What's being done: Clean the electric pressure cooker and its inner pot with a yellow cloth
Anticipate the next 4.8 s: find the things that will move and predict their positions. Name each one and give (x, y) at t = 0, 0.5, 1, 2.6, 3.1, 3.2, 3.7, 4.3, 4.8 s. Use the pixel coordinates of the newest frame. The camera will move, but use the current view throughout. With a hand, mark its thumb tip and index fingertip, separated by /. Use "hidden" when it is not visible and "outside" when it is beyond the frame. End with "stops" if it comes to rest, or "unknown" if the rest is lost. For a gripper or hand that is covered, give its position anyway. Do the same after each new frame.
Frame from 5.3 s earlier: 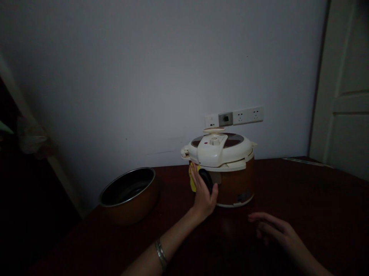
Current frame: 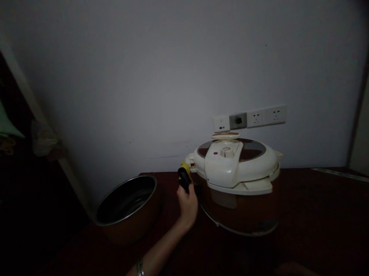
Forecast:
yellow and dark grey cloth: (184, 176) (195, 195) (194, 193) hidden (211, 216) (210, 222) (275, 231) (273, 242) (305, 275)
left hand: (191, 181)/(193, 181) (203, 197)/(204, 192) (198, 192)/(205, 191) unknown

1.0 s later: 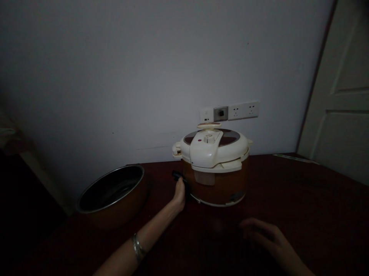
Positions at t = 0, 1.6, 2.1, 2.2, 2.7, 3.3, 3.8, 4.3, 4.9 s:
yellow and dark grey cloth: (179, 179) hidden (193, 195) (193, 200) (242, 202) (239, 207) (258, 227) (243, 208) (235, 205)
right hand: (246, 231)/(238, 230) (246, 222)/(238, 218) (201, 214)/(195, 204) (201, 219)/(194, 209) (256, 207)/(245, 204) (253, 215)/(239, 205) (253, 213)/(246, 203) (256, 217)/(244, 209) (238, 218)/(227, 215)

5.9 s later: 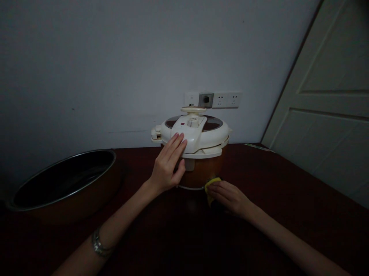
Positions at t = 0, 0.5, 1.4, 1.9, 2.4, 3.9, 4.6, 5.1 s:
yellow and dark grey cloth: (213, 189) (213, 189) (212, 189) (216, 189) (233, 153) (210, 177) (213, 156) (208, 160)
left hand: (183, 162)/(191, 141) (183, 161)/(191, 141) (182, 161)/(191, 142) (180, 160)/(190, 141) (180, 158)/(190, 141) (177, 156)/(189, 141) (169, 152)/(182, 139) (169, 151)/(181, 140)
right hand: (215, 201)/(205, 192) (215, 199)/(205, 191) (216, 197)/(208, 194) (220, 195)/(211, 190) (230, 146)/(227, 146) (216, 185)/(204, 179) (220, 161)/(208, 148) (216, 163)/(203, 149)

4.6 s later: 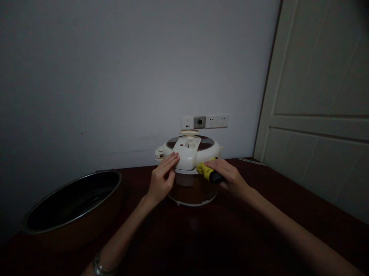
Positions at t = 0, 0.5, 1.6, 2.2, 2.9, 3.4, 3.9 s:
yellow and dark grey cloth: (209, 172) (205, 175) (186, 156) (193, 180) (209, 181) (221, 188) (222, 178)
left hand: (173, 169)/(183, 158) (172, 169)/(182, 159) (150, 162)/(154, 155) (150, 162)/(155, 156) (151, 163)/(156, 157) stops
right hand: (215, 175)/(204, 164) (212, 177)/(200, 166) (175, 170)/(168, 161) (181, 194)/(175, 189) (208, 197)/(197, 195) (223, 202)/(211, 199) (219, 170)/(215, 172)

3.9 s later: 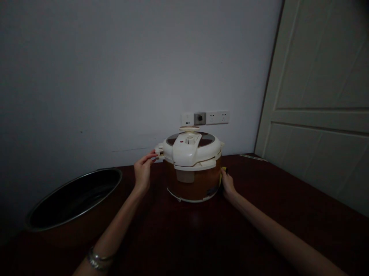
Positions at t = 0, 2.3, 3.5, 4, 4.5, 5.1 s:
left hand: (153, 161)/(157, 156) (152, 149)/(153, 153) (165, 136)/(162, 143) (178, 136)/(179, 137) (173, 135)/(172, 139) (162, 144)/(163, 160)
right hand: (220, 167)/(216, 168) (238, 198)/(228, 193) (222, 141)/(221, 147) (216, 141)/(217, 149) stops

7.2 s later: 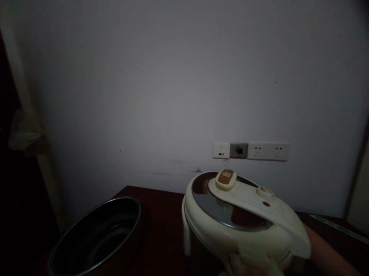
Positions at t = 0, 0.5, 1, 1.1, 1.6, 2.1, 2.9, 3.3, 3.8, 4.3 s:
yellow and dark grey cloth: hidden hidden hidden outside outside (296, 271) outside (197, 254) (211, 268) outside

